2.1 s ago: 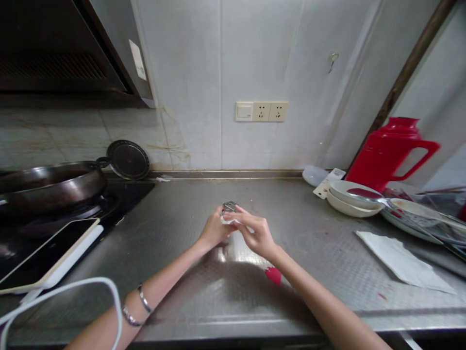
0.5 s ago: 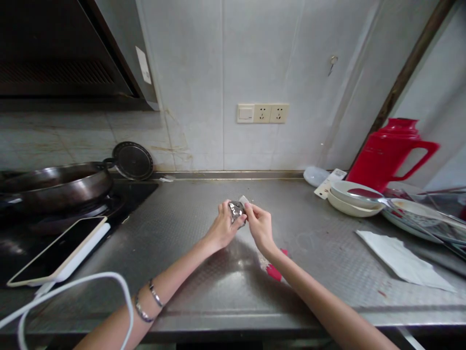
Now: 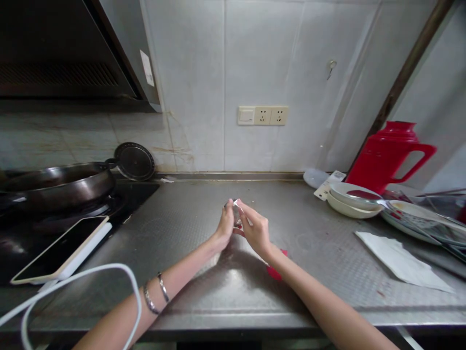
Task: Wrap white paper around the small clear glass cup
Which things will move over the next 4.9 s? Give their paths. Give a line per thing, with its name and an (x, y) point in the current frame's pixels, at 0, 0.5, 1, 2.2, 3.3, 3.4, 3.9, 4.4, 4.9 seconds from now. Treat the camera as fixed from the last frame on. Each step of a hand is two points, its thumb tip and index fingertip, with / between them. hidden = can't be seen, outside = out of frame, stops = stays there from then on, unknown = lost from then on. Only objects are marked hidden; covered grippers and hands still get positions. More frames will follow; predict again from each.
small clear glass cup: (236, 216) (233, 207) (229, 209) (228, 214) (230, 219) (230, 220) (239, 222) (234, 219) (237, 222)
small folded white paper: (237, 203) (234, 207) (237, 210) (234, 210) (225, 209) (225, 212) (250, 197) (234, 219) (241, 224)
left hand: (232, 198)/(243, 209) (226, 197)/(239, 205) (225, 200)/(240, 212) (219, 203)/(237, 213) (226, 206)/(233, 217) (224, 205)/(233, 214) (231, 207)/(250, 221) (230, 211)/(242, 220) (233, 212)/(247, 222)
right hand: (242, 214)/(235, 204) (242, 219)/(231, 208) (246, 218)/(235, 213) (244, 219)/(233, 215) (235, 219)/(223, 213) (233, 223)/(220, 216) (257, 205)/(248, 199) (246, 230)/(231, 220) (251, 225)/(240, 220)

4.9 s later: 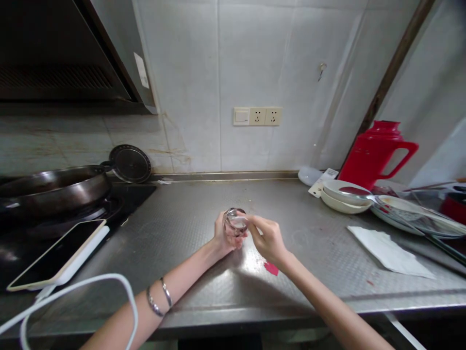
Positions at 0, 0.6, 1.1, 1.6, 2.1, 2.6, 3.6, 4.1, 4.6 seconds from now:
small clear glass cup: (235, 221) (231, 217) (236, 219) (229, 212) (231, 218) (228, 215) (232, 210) (238, 213) (239, 215)
small folded white paper: (238, 222) (237, 220) (242, 202) (221, 223) (230, 205) (227, 216) (253, 193) (243, 199) (240, 201)
left hand: (231, 211)/(244, 220) (225, 206)/(240, 217) (228, 207)/(244, 219) (221, 204)/(231, 212) (226, 204)/(238, 216) (221, 205)/(233, 212) (240, 211)/(235, 200) (247, 224)/(237, 205) (248, 230)/(240, 206)
right hand: (248, 223)/(237, 219) (249, 231)/(234, 221) (250, 213)/(239, 206) (233, 233)/(219, 223) (241, 212)/(230, 205) (236, 220)/(225, 217) (257, 188)/(260, 200) (246, 198)/(243, 202) (243, 199)/(235, 200)

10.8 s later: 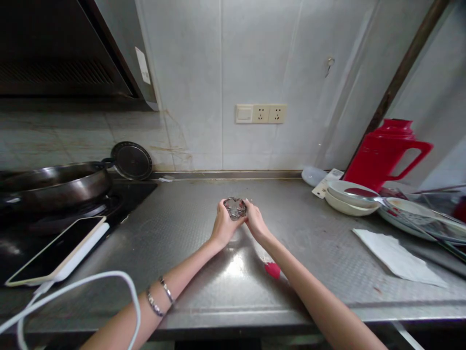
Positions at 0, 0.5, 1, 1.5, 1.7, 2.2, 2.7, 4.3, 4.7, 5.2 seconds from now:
small clear glass cup: (234, 208) (245, 209) (240, 210) (243, 210) (242, 212) (237, 209) (244, 208) (242, 212) (235, 209) (243, 208)
left hand: (246, 217)/(229, 200) (250, 220)/(237, 199) (250, 221)/(234, 201) (249, 222)/(239, 202) (250, 225)/(239, 202) (248, 218)/(231, 203) (249, 218)/(239, 200) (253, 225)/(240, 204) (246, 217)/(229, 202) (249, 217)/(234, 198)
right hand: (245, 201)/(237, 207) (252, 199)/(245, 198) (249, 200)/(241, 201) unknown

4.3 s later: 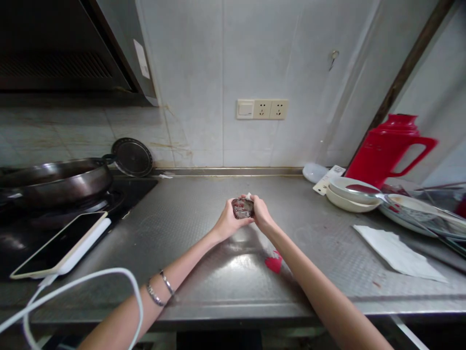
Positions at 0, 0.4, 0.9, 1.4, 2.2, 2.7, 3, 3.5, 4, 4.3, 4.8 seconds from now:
left hand: (254, 221)/(241, 200) (247, 213)/(230, 197) (249, 213)/(235, 194) (251, 215)/(232, 197) (254, 223)/(239, 200) (246, 212)/(227, 194) (248, 215)/(234, 193) (253, 219)/(236, 198) (250, 216)/(235, 196) (253, 221)/(242, 198) (248, 213)/(230, 196)
right hand: (250, 197)/(240, 197) (247, 199)/(240, 205) (253, 194)/(243, 196) (250, 197)/(241, 202) (252, 195)/(242, 198) (246, 197)/(241, 207) (253, 196)/(245, 202) (250, 197)/(241, 200) (254, 195)/(245, 200) (252, 196)/(242, 199) (250, 196)/(239, 201)

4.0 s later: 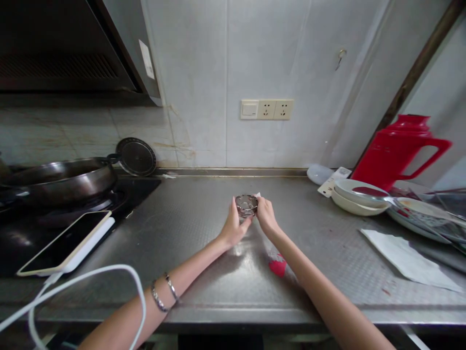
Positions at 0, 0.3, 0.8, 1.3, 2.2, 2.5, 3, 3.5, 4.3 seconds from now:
small clear glass cup: (246, 206) (248, 209) (240, 205) (230, 199) (231, 199) (234, 202) (244, 204) (296, 208) (331, 223)
small folded white paper: (258, 195) (255, 196) (253, 197) (247, 197) (237, 218) stops
left hand: (253, 217)/(239, 197) (257, 223)/(246, 199) (252, 215)/(234, 197) (241, 205)/(224, 193) (238, 207)/(226, 191) (240, 210)/(231, 193) (251, 218)/(241, 192) (310, 227)/(286, 189) (346, 245)/(318, 201)
right hand: (258, 197)/(249, 202) (256, 197)/(245, 201) (254, 198)/(242, 202) (249, 196)/(240, 193) (251, 205)/(245, 197) (247, 208)/(244, 191) (251, 213)/(251, 188) (309, 218)/(306, 193) (345, 235)/(341, 206)

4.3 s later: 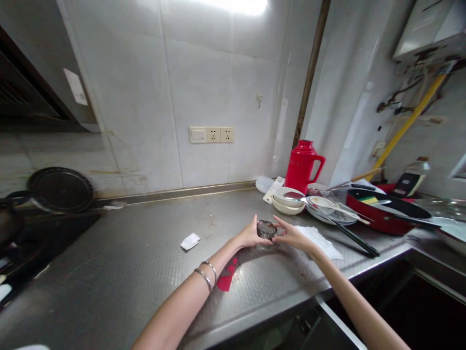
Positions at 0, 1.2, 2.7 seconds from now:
left hand: (273, 247)/(257, 213) (264, 250)/(247, 214) (151, 247)/(153, 239)
right hand: (273, 238)/(271, 214) (272, 231)/(273, 205) (214, 235)/(213, 227)

